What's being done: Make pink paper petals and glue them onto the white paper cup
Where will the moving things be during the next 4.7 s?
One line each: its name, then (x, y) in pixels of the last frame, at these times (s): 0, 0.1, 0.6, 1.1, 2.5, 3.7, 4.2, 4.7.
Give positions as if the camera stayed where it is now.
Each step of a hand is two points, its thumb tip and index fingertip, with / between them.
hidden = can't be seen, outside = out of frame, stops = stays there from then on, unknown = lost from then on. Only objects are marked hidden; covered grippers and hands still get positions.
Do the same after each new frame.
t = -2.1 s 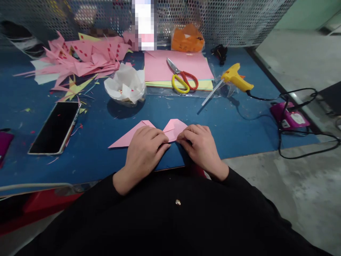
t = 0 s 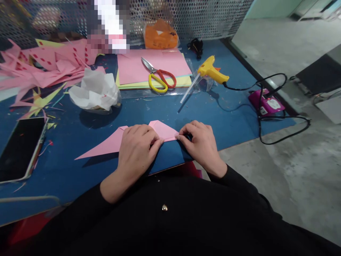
left hand: (162, 139)/(157, 144) (162, 139)/(157, 144) (163, 137)/(157, 143) (162, 139)/(157, 144) (145, 141)/(144, 146) (137, 142)/(136, 148) (135, 143)/(134, 149) (134, 144)/(131, 149)
right hand: (178, 134)/(180, 137) (178, 134)/(180, 137) (189, 132)/(188, 134) (168, 156)/(161, 146) (153, 176)/(155, 144) (145, 183)/(146, 145) (145, 183)/(146, 146) (139, 185)/(140, 148)

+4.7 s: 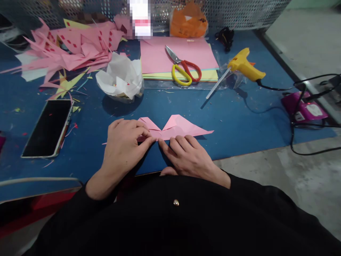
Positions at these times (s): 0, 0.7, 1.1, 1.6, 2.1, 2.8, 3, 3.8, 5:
left hand: (154, 135)/(150, 140) (145, 137)/(143, 142) (144, 137)/(141, 142) (133, 137)/(130, 142) (122, 138)/(120, 144) (109, 140)/(112, 144) (109, 141)/(110, 146) (122, 162)/(127, 143) (149, 166)/(150, 145)
right hand: (158, 176)/(160, 140) (154, 178)/(157, 141) (150, 179)/(152, 141) (147, 178)/(148, 141) (144, 177)/(141, 140) (140, 178)/(132, 141) (139, 178)/(130, 142) (139, 175)/(128, 141) (150, 179)/(153, 143)

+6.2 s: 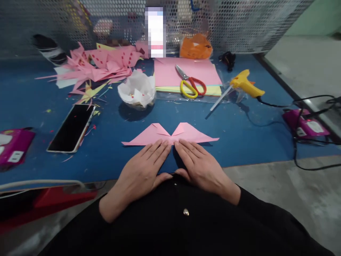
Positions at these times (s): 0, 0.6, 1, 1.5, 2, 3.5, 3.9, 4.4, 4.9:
left hand: (172, 174)/(170, 147) (136, 158)/(140, 145) (163, 146)/(163, 146) (165, 143)/(164, 144) (167, 138)/(164, 143) (176, 154)/(172, 140) (178, 158)/(174, 140) (185, 157)/(179, 139) (187, 161)/(181, 138)
right hand: (174, 170)/(174, 146) (179, 158)/(173, 147) (179, 147)/(177, 148) (176, 141)/(174, 144) (176, 138)/(176, 142) (184, 136)/(184, 140) (187, 136)/(187, 140) (189, 136)/(189, 138) (197, 136)/(197, 139)

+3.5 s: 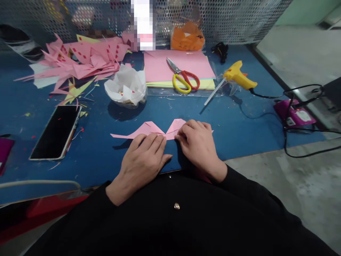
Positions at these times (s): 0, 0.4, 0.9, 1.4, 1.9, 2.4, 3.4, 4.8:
left hand: (172, 153)/(167, 138) (174, 156)/(169, 138) (181, 155)/(174, 137) (184, 158)/(176, 136) (189, 160)/(184, 133) (189, 161)/(184, 134) (183, 158)/(177, 137) (158, 137)/(157, 139)
right hand: (179, 133)/(180, 137) (182, 133)/(182, 137) (184, 133)/(185, 135) (192, 133)/(193, 136) (194, 132)/(195, 135) (203, 131)/(204, 135) (179, 159)/(179, 137) (168, 157)/(166, 137)

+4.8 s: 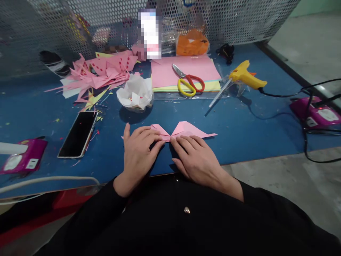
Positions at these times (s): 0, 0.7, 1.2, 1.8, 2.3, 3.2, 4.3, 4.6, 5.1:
left hand: (163, 139)/(162, 141) (160, 137)/(159, 142) (153, 137)/(151, 144) (139, 139)/(137, 145) (131, 140)/(131, 145) (124, 141)/(124, 145) (124, 160)/(123, 143) (155, 159)/(156, 143) (129, 161)/(128, 146)
right hand: (172, 158)/(171, 139) (170, 160)/(169, 140) (168, 162)/(166, 140) (166, 160)/(165, 144) (166, 159)/(163, 141) (160, 160)/(152, 142) (162, 161)/(152, 142) (163, 159)/(159, 142) (204, 150)/(201, 137)

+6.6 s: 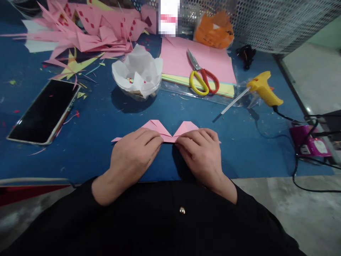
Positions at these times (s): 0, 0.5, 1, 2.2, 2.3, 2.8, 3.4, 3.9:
left hand: (162, 141)/(162, 143) (163, 137)/(162, 141) (166, 134)/(159, 140) (175, 149)/(174, 141) (176, 152)/(174, 141) (177, 154)/(175, 141) (181, 157)/(180, 137) (181, 158)/(179, 136)
right hand: (178, 140)/(176, 143) (177, 138)/(175, 141) (177, 136)/(176, 140) (180, 135)/(178, 138) (181, 135)/(180, 138) (186, 134)/(188, 139) (197, 134)/(198, 139) (208, 134)/(215, 138)

